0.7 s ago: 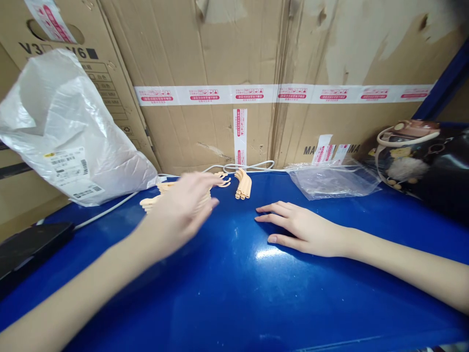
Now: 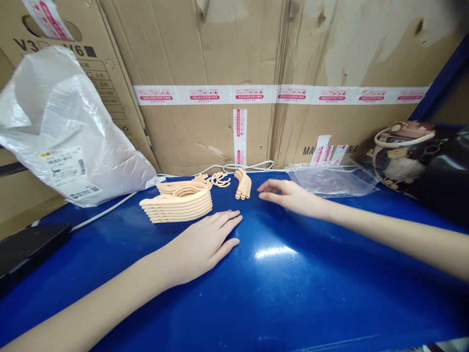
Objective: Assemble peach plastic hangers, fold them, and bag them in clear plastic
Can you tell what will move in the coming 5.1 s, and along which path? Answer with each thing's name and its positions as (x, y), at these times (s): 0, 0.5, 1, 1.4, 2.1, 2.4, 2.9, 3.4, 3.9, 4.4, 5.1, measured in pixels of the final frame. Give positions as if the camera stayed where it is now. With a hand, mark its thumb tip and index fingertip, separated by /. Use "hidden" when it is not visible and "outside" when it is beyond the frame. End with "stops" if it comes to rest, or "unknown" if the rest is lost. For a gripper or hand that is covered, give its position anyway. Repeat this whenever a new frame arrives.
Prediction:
long peach hanger arm: hidden hidden hidden hidden (251, 185) (262, 190) (259, 218) (269, 215) (268, 216) (263, 224) (264, 218)
long peach hanger arm: hidden hidden hidden (260, 182) (253, 187) (270, 211) (267, 251) (266, 244) (270, 235) (273, 235) (266, 224)
left hand: (239, 240)/(244, 220) (237, 241)/(243, 219) (236, 241)/(242, 219) (237, 240)/(243, 220) (237, 241)/(242, 220) (240, 233)/(245, 203) (243, 233)/(240, 235) (243, 240)/(246, 240) (241, 236)/(244, 242) (243, 238)/(245, 241) (239, 230)/(245, 225)
right hand: (258, 195)/(258, 193) (236, 179)/(247, 175) (243, 181)/(246, 176) (248, 176)/(250, 174) (245, 175)/(252, 181) (262, 203)/(263, 206) (263, 238)/(258, 236) (265, 220)/(266, 222) (263, 219)/(266, 218) (261, 228)/(261, 227) (260, 223)/(261, 219)

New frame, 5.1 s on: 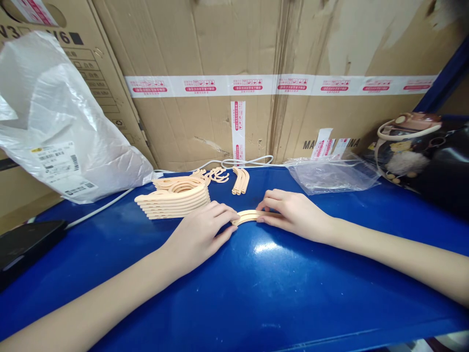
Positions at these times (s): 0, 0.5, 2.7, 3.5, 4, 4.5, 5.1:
long peach hanger arm: (262, 213) (261, 213) (254, 242) stops
long peach hanger arm: (264, 220) (262, 219) (259, 252) stops
notched peach hanger end piece: hidden hidden hidden hidden (207, 125) (259, 197) (259, 209)
notched peach hanger end piece: hidden hidden hidden hidden (216, 127) (265, 190) (263, 202)
left hand: (236, 226)/(242, 221) (236, 228)/(244, 224) (205, 174)/(191, 176) (202, 169)/(195, 168) (211, 113)/(209, 117) (259, 198)/(250, 196) (251, 209)/(252, 209)
right hand: (258, 218)/(259, 215) (257, 218)/(258, 215) (227, 224)/(230, 229) (215, 231)/(221, 228) (236, 187)/(235, 185) (271, 195)/(267, 188) (268, 204)/(267, 203)

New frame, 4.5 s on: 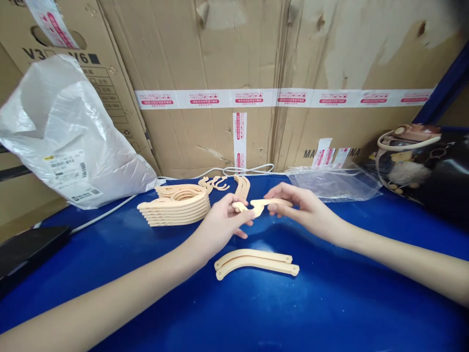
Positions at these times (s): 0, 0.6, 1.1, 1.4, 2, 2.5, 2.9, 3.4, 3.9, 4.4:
peach hanger hook: hidden hidden hidden hidden (226, 237) (226, 229) (244, 241) (250, 224) (254, 207) (255, 204)
notched peach hanger end piece: (257, 209) (258, 220) (258, 221) (246, 221) stops
notched peach hanger end piece: (262, 202) (262, 213) (262, 215) (247, 217) stops
left hand: (258, 209)/(249, 206) (250, 219)/(252, 219) (246, 218)/(250, 220) (247, 216)/(252, 216) (219, 235)/(213, 243) (227, 236)/(222, 244) (229, 241)/(236, 244) (227, 226)/(232, 225) (229, 280)/(219, 273) (239, 265)/(231, 269)
right hand: (269, 206)/(266, 200) (268, 214)/(267, 213) (270, 214)/(270, 215) (274, 211)/(271, 209) (257, 222)/(258, 224) (225, 215)/(230, 215) (253, 221)/(230, 208) (248, 238)/(255, 245) (246, 221)/(252, 228) (247, 217)/(253, 224)

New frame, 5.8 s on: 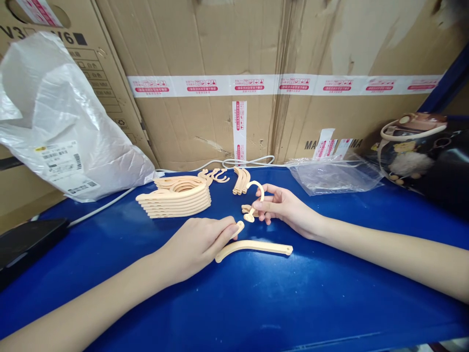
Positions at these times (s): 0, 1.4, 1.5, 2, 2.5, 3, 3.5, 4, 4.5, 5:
long peach hanger arm: (229, 235) (221, 227) (221, 227) (222, 227) (221, 227) (222, 226) (223, 228) (219, 247) (218, 249) (210, 260)
long peach hanger arm: (254, 245) (254, 245) (254, 245) (254, 245) (254, 245) (254, 245) (254, 245) (266, 232) (268, 226) (265, 230)
peach hanger hook: (261, 194) (260, 197) (260, 198) (264, 194) (264, 194) (264, 196) (248, 181) (247, 187) (237, 196) (244, 201)
left hand: (236, 228)/(227, 244) (239, 235)/(239, 229) (240, 235)/(239, 229) (240, 234)/(238, 231) (242, 236)/(242, 227) (239, 234)/(241, 227) (253, 220)/(247, 226) (249, 215)/(253, 225) (244, 215)/(251, 215) (249, 220)/(256, 223)
right hand: (251, 207)/(255, 198) (252, 209)/(254, 196) (252, 209)/(255, 196) (252, 208)/(252, 185) (252, 207)/(248, 185) (251, 208)/(250, 187) (254, 245)/(256, 221) (273, 227)/(266, 234) (267, 231)/(263, 231) (265, 234)/(264, 230)

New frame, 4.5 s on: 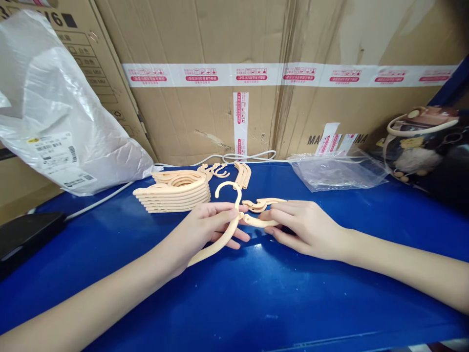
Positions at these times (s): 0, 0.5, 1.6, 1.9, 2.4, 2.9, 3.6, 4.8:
long peach hanger arm: (217, 246) (209, 258) (218, 252) (219, 252) (226, 248) (217, 241) (218, 233) (269, 239)
long peach hanger arm: (270, 223) (266, 227) (268, 236) (268, 236) (268, 237) (275, 237) (271, 235) (282, 175)
peach hanger hook: (237, 191) (244, 196) (249, 197) (249, 197) (252, 203) (263, 204) (262, 206) (276, 180)
left hand: (244, 211)/(252, 211) (249, 216)/(257, 219) (253, 220)/(256, 223) (255, 220)/(257, 223) (251, 225)/(244, 251) (257, 243)/(234, 250) (254, 237)/(241, 247) (258, 253)/(257, 248)
right hand: (269, 228)/(264, 228) (266, 231)/(265, 227) (268, 242)/(269, 237) (268, 243)/(267, 237) (268, 242)/(265, 237) (271, 248)/(270, 246) (272, 238)/(270, 239) (288, 197)/(290, 198)

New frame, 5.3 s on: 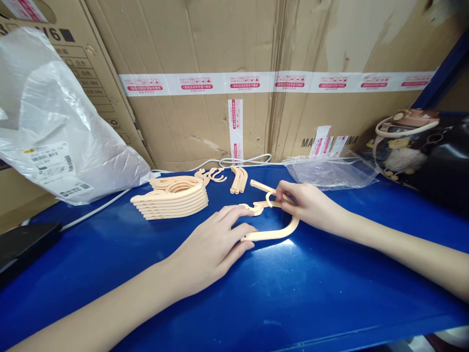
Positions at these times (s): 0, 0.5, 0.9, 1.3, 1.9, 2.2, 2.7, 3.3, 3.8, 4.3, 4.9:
long peach hanger arm: (271, 191) (272, 193) (269, 200) (276, 201) (277, 193) (279, 188) (278, 188) (280, 188) (279, 189) (276, 196) (275, 198)
peach hanger hook: (269, 199) (269, 203) (269, 208) (269, 206) (272, 206) (275, 200) (273, 199) (276, 201) (275, 201) (273, 208) (271, 211)
notched peach hanger end piece: (258, 210) (258, 211) (247, 217) (242, 220) (234, 231) (238, 230) (245, 257) (236, 259) (231, 224) (244, 232) (245, 242)
notched peach hanger end piece: (262, 204) (265, 212) (255, 215) (247, 216) stops
left hand: (252, 243)/(260, 237) (256, 253)/(258, 224) (243, 233)/(245, 230) (238, 224)/(246, 215) (229, 222)/(233, 227) (225, 220)/(233, 221) (234, 223)/(243, 228) (249, 261)/(240, 256) (234, 217)/(233, 221) (247, 232)/(239, 251) (250, 247)/(236, 248)
right hand: (279, 203)/(281, 203) (283, 200)/(279, 201) (274, 207)/(274, 209) (267, 240)/(269, 240) (271, 242)/(268, 236) (275, 238)/(270, 229) (271, 235)/(264, 224) (270, 232)/(265, 223) (268, 235)/(266, 231) (268, 242)/(263, 236) (267, 247)/(263, 241)

